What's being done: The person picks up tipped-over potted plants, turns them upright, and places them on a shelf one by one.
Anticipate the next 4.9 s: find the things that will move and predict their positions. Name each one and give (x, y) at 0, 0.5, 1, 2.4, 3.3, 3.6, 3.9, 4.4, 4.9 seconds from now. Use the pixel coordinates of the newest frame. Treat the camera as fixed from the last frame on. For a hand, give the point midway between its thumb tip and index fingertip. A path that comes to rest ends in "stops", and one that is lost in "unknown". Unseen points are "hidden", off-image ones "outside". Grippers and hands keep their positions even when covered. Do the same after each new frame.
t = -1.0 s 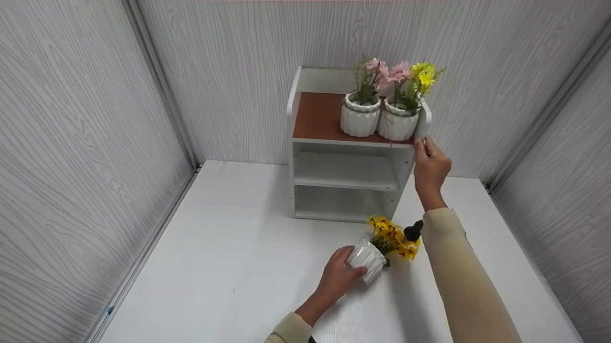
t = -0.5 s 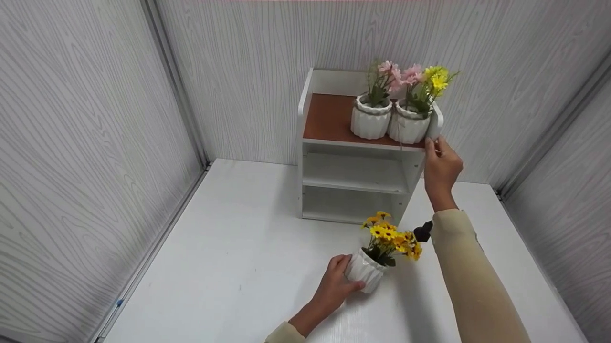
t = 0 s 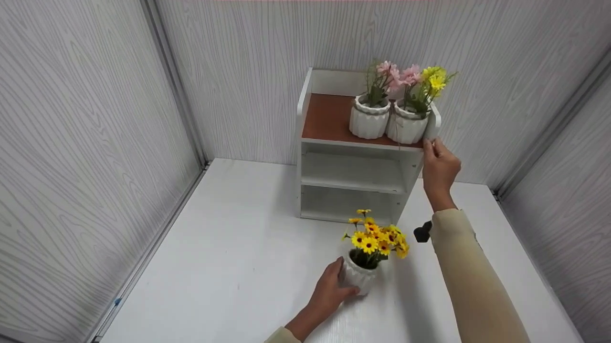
white pot of yellow sunflowers: (366, 259) (363, 261) (361, 260) (362, 259) (351, 240) (343, 217) (336, 187) (333, 140) (331, 119)
left hand: (347, 265) (347, 265) (346, 260) (359, 256) (344, 237) (337, 214) (330, 183) (328, 137) (326, 114)

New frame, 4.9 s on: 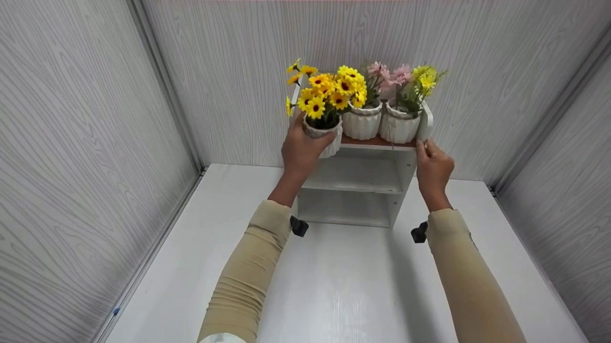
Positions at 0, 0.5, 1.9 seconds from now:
white pot of yellow sunflowers: (323, 121) (322, 108) (326, 98)
left hand: (318, 116) (315, 103) (319, 94)

